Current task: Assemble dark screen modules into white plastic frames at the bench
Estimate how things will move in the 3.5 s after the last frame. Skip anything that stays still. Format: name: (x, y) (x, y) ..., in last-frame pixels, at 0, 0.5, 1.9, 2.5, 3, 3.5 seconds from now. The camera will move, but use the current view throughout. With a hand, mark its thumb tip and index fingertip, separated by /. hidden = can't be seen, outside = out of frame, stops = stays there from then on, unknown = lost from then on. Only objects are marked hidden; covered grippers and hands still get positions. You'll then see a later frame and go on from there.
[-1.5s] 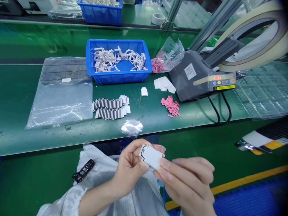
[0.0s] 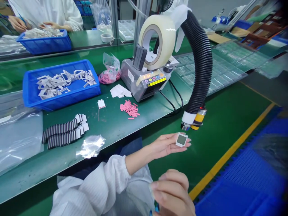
white-framed screen module: (181, 140) hidden (93, 145) stops
left hand: (180, 136)/(187, 136) (155, 140)/(159, 142) (88, 141)/(97, 134) (88, 142)/(96, 133) stops
right hand: (159, 204)/(153, 194) (157, 114)/(159, 108) (101, 148)/(97, 147) (98, 149)/(97, 149) (99, 149)/(97, 152) (99, 149)/(98, 150)

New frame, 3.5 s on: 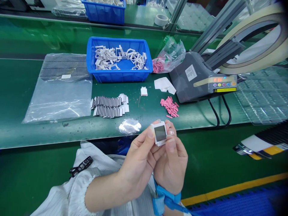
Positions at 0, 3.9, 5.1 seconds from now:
white-framed screen module: (160, 133) (125, 133) hidden
stack of green circuit boards: (168, 41) (168, 41) (111, 26)
right hand: (167, 139)/(161, 139) (126, 140)/(124, 125) unknown

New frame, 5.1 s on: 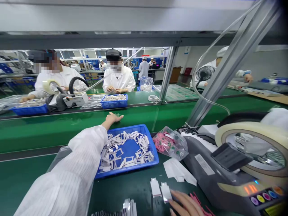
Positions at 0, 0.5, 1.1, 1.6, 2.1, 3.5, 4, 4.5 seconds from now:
white-framed screen module: hidden hidden (168, 195) (168, 203) (168, 203) outside outside outside
stack of green circuit boards: (118, 116) (116, 116) (113, 115) outside outside (155, 174) (156, 173) (160, 183)

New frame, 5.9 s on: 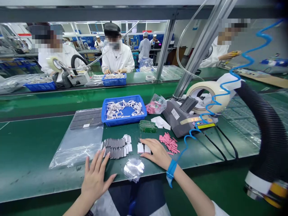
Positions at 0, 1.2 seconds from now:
right hand: (141, 155)/(140, 141) (142, 148)/(143, 138)

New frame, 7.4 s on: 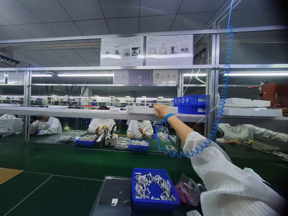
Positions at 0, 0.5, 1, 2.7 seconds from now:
white foam tray with cardboard cover: (151, 110) (154, 111) (157, 115) (127, 176)
right hand: (154, 113)/(155, 108) (157, 118)/(157, 113) (167, 128)/(162, 120) (158, 163)/(151, 169)

